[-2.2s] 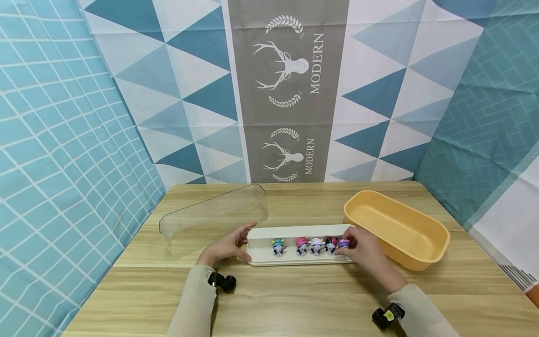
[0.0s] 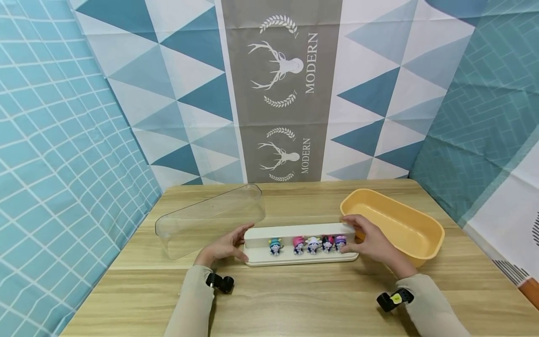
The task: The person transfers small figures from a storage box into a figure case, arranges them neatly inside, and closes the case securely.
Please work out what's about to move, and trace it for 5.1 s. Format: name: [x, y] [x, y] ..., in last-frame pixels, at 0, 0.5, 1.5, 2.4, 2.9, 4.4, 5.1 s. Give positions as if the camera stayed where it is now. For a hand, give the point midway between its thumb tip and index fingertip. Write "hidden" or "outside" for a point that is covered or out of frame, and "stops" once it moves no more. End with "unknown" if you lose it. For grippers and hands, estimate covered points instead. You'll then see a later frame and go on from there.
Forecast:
left hand: [246, 243] [244, 243] [238, 247] [238, 247] [238, 247] [235, 239] [176, 206]
right hand: [338, 236] [338, 237] [339, 245] [345, 251] [345, 251] [344, 246] [344, 246]

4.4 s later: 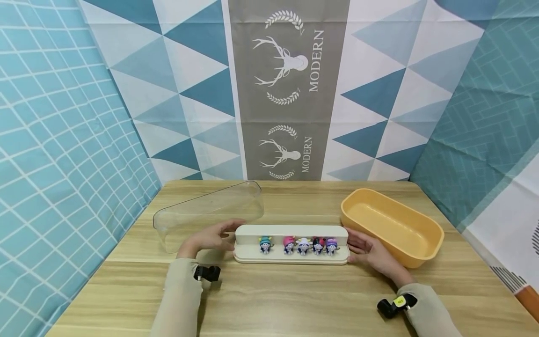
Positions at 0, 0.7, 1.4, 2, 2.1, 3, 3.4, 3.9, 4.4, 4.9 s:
clear plastic case cover: [209, 216] [209, 216] [209, 216] [210, 216] [209, 216] [192, 189] [198, 181] [223, 179] [255, 190] [278, 202]
left hand: [233, 236] [175, 201] [157, 212] [166, 224] [166, 224] [145, 209] [147, 198] [166, 191] [200, 194] [222, 197]

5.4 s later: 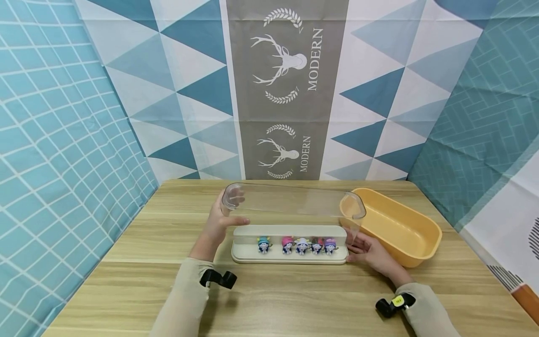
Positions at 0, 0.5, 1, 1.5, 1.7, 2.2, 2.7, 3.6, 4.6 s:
clear plastic case cover: [293, 212] [293, 216] [296, 221] [296, 225] [295, 226] [294, 227] [292, 231] stops
left hand: [237, 204] [240, 207] [245, 209] [249, 213] [249, 214] [247, 218] [244, 224] [238, 232] [238, 233]

